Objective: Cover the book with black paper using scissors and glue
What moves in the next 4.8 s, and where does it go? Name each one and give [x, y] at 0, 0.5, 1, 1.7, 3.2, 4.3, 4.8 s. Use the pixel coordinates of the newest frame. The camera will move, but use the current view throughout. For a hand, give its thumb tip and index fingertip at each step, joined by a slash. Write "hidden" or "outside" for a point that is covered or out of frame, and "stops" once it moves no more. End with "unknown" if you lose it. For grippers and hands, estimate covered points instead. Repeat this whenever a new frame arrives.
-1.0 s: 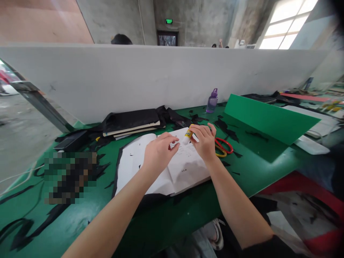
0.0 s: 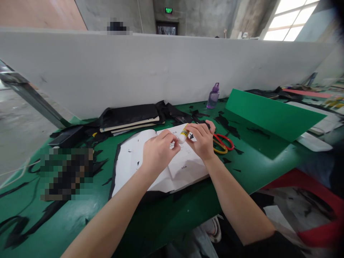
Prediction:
right hand: [187, 133]/[186, 129] [186, 135]/[184, 129] [184, 136]/[183, 130] [183, 136]/[182, 131] stops

